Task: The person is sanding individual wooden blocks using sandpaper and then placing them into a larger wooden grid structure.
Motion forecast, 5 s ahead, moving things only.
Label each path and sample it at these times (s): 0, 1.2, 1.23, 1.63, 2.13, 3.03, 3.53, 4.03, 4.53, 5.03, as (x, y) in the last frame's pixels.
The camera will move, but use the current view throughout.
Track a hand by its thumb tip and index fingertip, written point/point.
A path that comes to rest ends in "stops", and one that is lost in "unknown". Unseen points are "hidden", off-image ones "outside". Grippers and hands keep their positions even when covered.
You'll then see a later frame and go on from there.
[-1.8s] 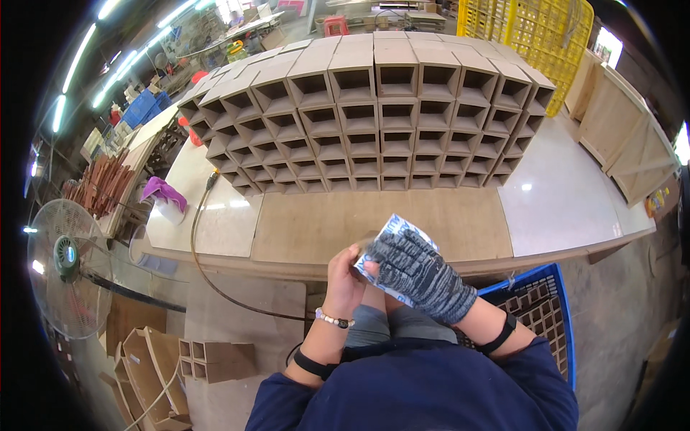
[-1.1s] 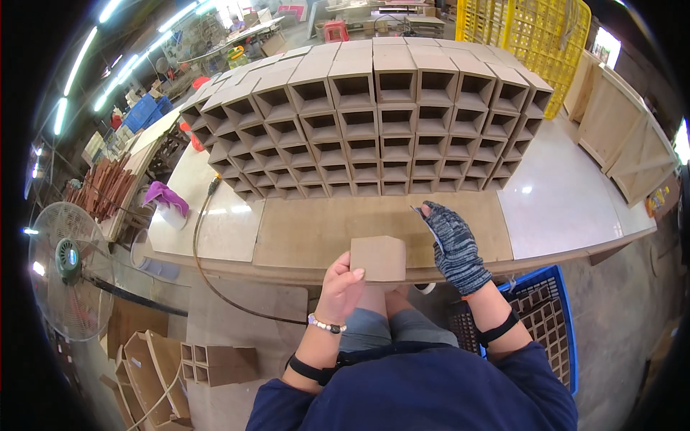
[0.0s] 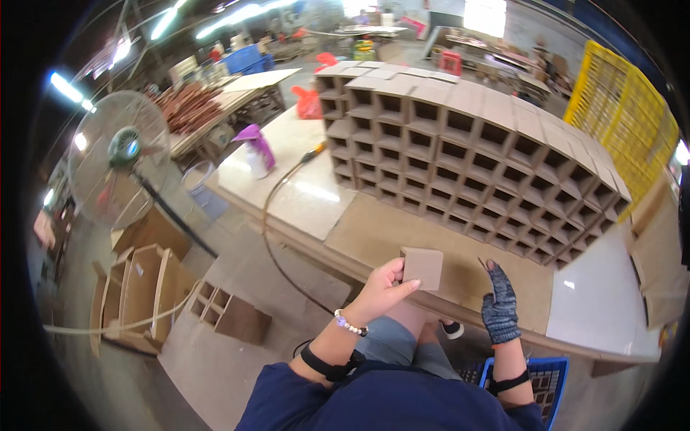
sandpaper sheet: (486, 269) (500, 285) (502, 284) (503, 286) (498, 290) (494, 282) (504, 279) (475, 290) (516, 297) (490, 300)
hollow square wooden block: (422, 268) (184, 299) (184, 298) (189, 301) stops
hollow square wooden block: (340, 131) (340, 131) (340, 131) (340, 131) (340, 131) (374, 210) (456, 281) (449, 285) (465, 287) (463, 282)
left hand: (418, 282)/(423, 264) (198, 308)/(193, 303) (197, 308)/(193, 303) (183, 290)/(177, 288) (317, 140)/(321, 144) (358, 205)/(364, 197) (442, 272)/(449, 271) (449, 278)/(451, 278) (459, 284)/(460, 284) (457, 282)/(458, 279)
right hand: (493, 295)/(489, 264) (499, 300)/(502, 278) (500, 300)/(504, 278) (517, 287)/(516, 279) (518, 287)/(503, 279) (496, 289)/(500, 271) (484, 276)/(485, 259) (461, 288)/(463, 267) (493, 291)/(494, 278) (484, 294)/(485, 278)

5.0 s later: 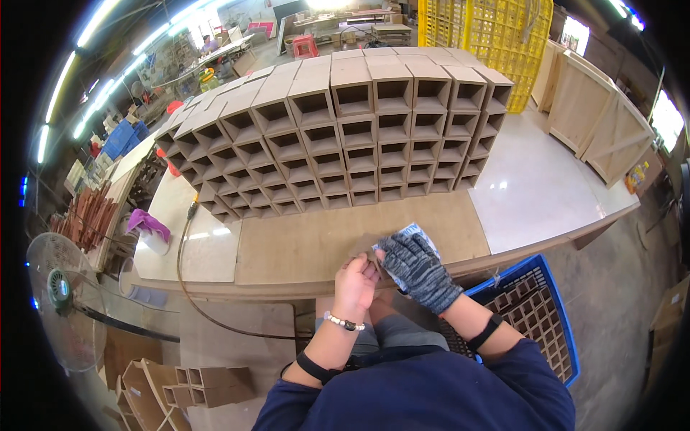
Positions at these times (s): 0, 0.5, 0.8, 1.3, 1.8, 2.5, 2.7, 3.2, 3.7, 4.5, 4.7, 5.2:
sandpaper sheet: (408, 254) (423, 234) (424, 233) (405, 245) (408, 244) (416, 240) (391, 254) (410, 243) (391, 251) (416, 235) (412, 231) (395, 247)
hollow square wooden block: (370, 252) (375, 259) (376, 257) (370, 260) (366, 256) (368, 256) (358, 260) (368, 257) (355, 256) (363, 258) (364, 266) (360, 255)
left hand: (364, 255)/(365, 252) (357, 253)/(362, 251) (356, 253)/(362, 250) (359, 257)/(361, 257) (376, 280)/(373, 278) (376, 279)/(371, 281) (374, 276)/(370, 279) (374, 276)/(371, 277) (370, 276)/(370, 274) (368, 278)/(365, 263) (349, 264)/(352, 254) (375, 279)/(368, 265)
right hand: (398, 252)/(391, 237) (402, 241)/(396, 227) (394, 241)/(390, 233) (393, 258)/(381, 243) (382, 252)/(378, 238) (394, 243)/(391, 228) (385, 256)/(379, 243) (391, 251)/(385, 236) (375, 264)/(364, 246) (407, 241)/(398, 220) (414, 249)/(408, 214) (381, 257)/(369, 241)

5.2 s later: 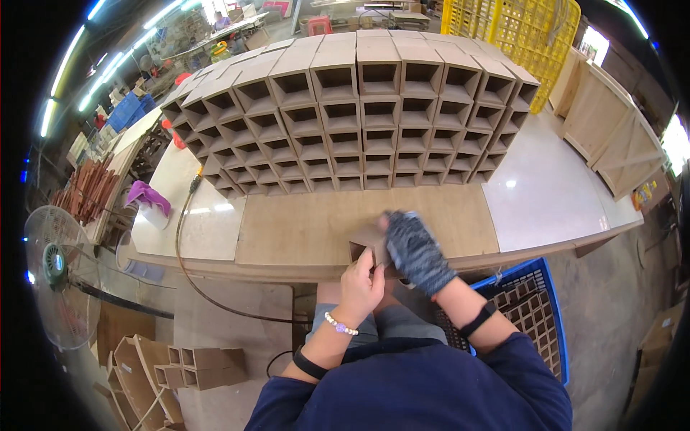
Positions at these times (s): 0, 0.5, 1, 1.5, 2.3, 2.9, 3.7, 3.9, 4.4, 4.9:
sandpaper sheet: (405, 236) (410, 243) (403, 238) (422, 232) (400, 244) (420, 210) (393, 250) (424, 232) (395, 247) (419, 229)
right hand: (391, 245)/(380, 227) (399, 245)/(393, 223) (392, 248)/(382, 226) (406, 235)/(402, 217) (396, 245)/(388, 226) (422, 229)/(415, 195) (382, 248)/(378, 232) (408, 231)/(404, 217) (388, 252)/(379, 230) (404, 237)/(395, 216)

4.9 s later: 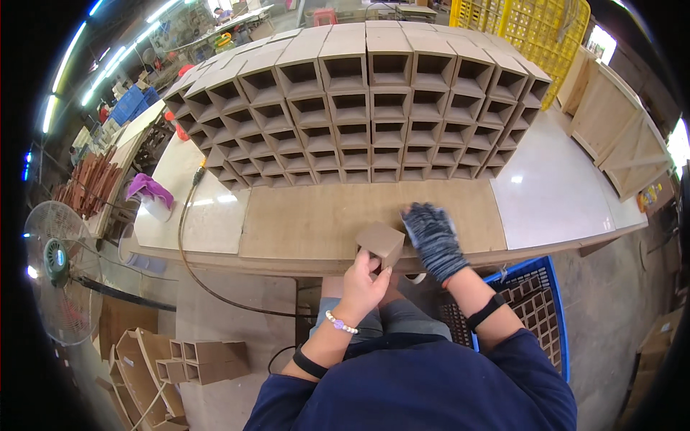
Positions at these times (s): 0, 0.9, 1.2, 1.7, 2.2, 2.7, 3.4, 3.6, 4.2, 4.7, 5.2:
sandpaper sheet: (427, 224) (416, 223) (411, 220) (415, 218) (409, 235) (395, 246) (389, 254) (402, 234) (416, 227) (416, 231) (405, 231)
hollow square wooden block: (379, 245) (368, 245) (372, 248) (380, 270) (377, 266) (367, 269) (357, 263) (365, 256) (371, 254) (372, 253) (364, 247)
left hand: (390, 263)/(382, 249) (372, 261)/(372, 252) (367, 257)/(371, 245) (353, 244)/(369, 251) (353, 239)/(365, 246) (350, 238)/(365, 245) (342, 242)/(355, 238) (340, 248)/(351, 243) (345, 251)/(357, 234) (361, 273)/(362, 241) (357, 271)/(353, 243)
right hand: (412, 232)/(403, 210) (401, 237)/(388, 219) (404, 233)/(388, 210) (398, 229)/(386, 210) (397, 254)/(386, 234) (388, 274)/(370, 261) (389, 259)/(370, 236) (393, 244)/(380, 219) (412, 235)/(397, 210) (406, 232)/(396, 209) (405, 237)/(394, 209)

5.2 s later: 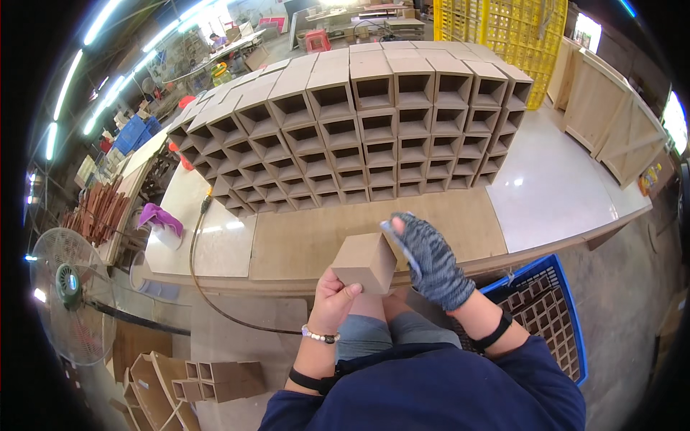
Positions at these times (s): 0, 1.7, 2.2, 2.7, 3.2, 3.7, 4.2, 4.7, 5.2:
sandpaper sheet: (402, 246) (400, 244) (387, 263) (408, 237) (413, 237) (422, 240) (428, 244) stops
hollow square wooden block: (364, 264) (359, 268) (350, 269) (345, 258) (304, 284) (178, 380) (183, 384) (185, 388) hidden
left hand: (359, 287)/(354, 261) (354, 290)/(352, 266) (350, 290)/(349, 265) (319, 282)/(327, 251) (289, 297)/(291, 273) (187, 365)/(181, 363) (195, 370)/(184, 366) (197, 380)/(188, 376) (196, 381)/(180, 377)
right hand: (403, 251)/(390, 225) (388, 254)/(377, 232) (387, 276)/(364, 254) (421, 250)/(402, 220) (435, 257)/(408, 231) (439, 256)/(413, 230) (445, 259)/(421, 234) (446, 261)/(423, 233) (443, 255)/(432, 229)

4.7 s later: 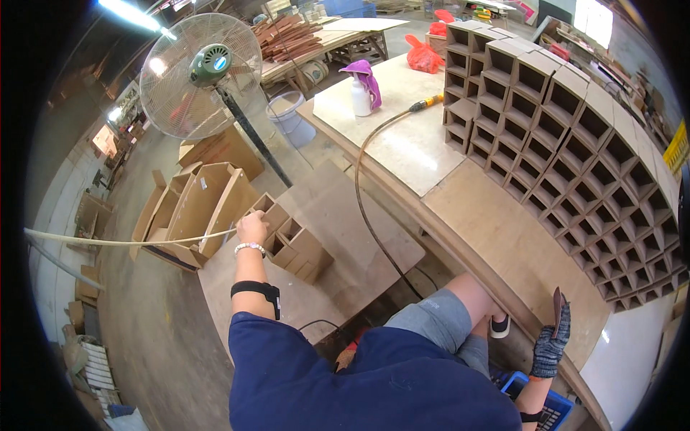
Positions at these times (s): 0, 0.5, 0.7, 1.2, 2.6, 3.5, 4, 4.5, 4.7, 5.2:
sandpaper sheet: (557, 309) (559, 312) (568, 312) (555, 304) (549, 288) (558, 300) (556, 303) (571, 297) (547, 292) (563, 298)
hollow square wooden block: (460, 113) (460, 113) (460, 113) (461, 113) (528, 275) (530, 279) (538, 286) (539, 290) (528, 279) (532, 284)
left hand: (268, 224)/(263, 214) (266, 225)/(255, 209) (290, 185)/(275, 161) (448, 114)/(445, 118) (514, 265)/(519, 265) (511, 246)/(519, 253) (518, 267)/(520, 269) (522, 297)/(529, 293) (512, 305)/(519, 299) (517, 306)/(520, 299)
right hand: (551, 333)/(562, 299) (554, 327)/(568, 302) (563, 323)/(572, 312) (570, 310)/(563, 295) (540, 285)/(546, 265) (546, 280)/(554, 269) (544, 294)/(548, 280) (561, 299)/(574, 274) (541, 291)/(546, 273) (551, 293)/(559, 278)

